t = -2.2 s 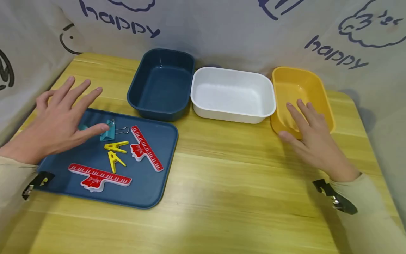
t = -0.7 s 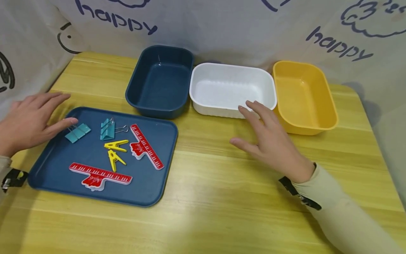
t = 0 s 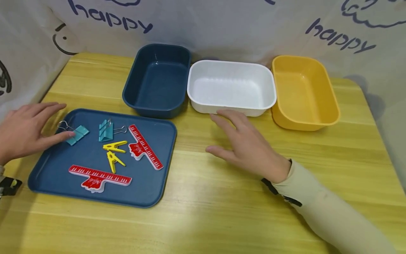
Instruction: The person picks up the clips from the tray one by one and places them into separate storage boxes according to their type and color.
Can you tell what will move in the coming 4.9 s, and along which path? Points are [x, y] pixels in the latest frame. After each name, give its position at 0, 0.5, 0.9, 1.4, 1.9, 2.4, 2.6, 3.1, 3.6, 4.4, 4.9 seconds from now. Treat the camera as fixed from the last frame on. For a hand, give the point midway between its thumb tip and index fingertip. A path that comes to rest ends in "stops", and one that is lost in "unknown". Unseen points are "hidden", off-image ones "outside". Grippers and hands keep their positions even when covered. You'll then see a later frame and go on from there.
left hand: [76, 119] [76, 126] [73, 127] [69, 129] [68, 129] [66, 128] [65, 127] [64, 127] [65, 129] [63, 131] [68, 133]
right hand: [208, 133] [194, 140] [186, 143] [180, 147] [175, 150] [172, 151] [172, 151] [173, 150] [173, 150] [172, 151] [177, 151]

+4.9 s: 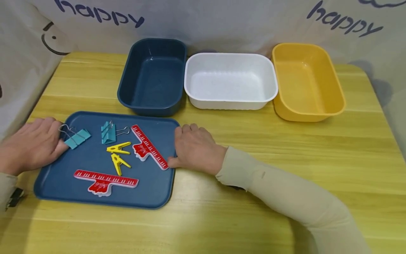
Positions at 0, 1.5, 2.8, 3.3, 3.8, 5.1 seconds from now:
dark blue tray: [109, 158] [132, 155] [153, 154] [160, 155] [170, 156] [196, 155]
left hand: [66, 136] [86, 135] [104, 135] [111, 136] [119, 136] [141, 135]
right hand: [177, 150] [196, 145] [214, 144] [222, 144] [230, 143] [250, 141]

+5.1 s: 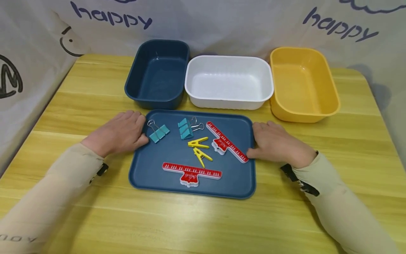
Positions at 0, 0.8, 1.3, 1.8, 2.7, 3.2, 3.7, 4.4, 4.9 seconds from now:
dark blue tray: [195, 152] [209, 152] [215, 152] [218, 151] stops
left hand: [144, 131] [156, 130] [161, 129] [163, 130] [166, 128] [167, 128] [167, 128] [161, 127] [162, 127]
right hand: [247, 140] [260, 143] [265, 144] [268, 142] [269, 139] stops

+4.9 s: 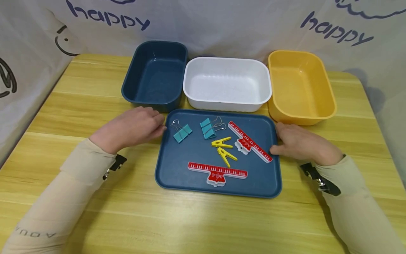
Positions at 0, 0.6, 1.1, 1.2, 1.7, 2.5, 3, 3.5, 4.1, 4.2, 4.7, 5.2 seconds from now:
left hand: [161, 129] [159, 123] [160, 106] [160, 102] [154, 87] [151, 73] [147, 70] [147, 74] unknown

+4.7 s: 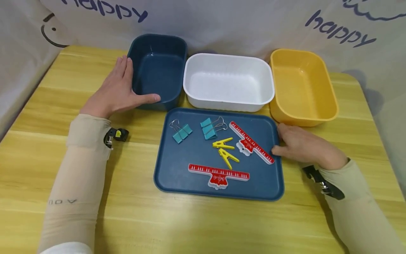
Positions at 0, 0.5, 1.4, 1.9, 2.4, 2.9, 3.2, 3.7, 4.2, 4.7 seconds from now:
right hand: [269, 143] [269, 143] [245, 131] [219, 125] [199, 124] [184, 121] [181, 123] [174, 122] [168, 130] [167, 137]

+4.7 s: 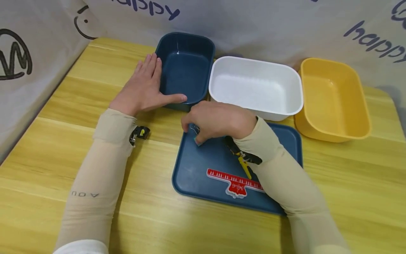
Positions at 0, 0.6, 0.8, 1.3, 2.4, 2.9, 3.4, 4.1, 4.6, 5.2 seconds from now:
teal binder clip: [197, 137] [199, 141] [200, 142] [195, 137] [197, 134] [196, 135] [196, 134] [194, 127] [193, 121] [190, 105]
right hand: [190, 139] [193, 143] [194, 143] [188, 138] [195, 136] [195, 136] [194, 136] [192, 131] [191, 127] [188, 109]

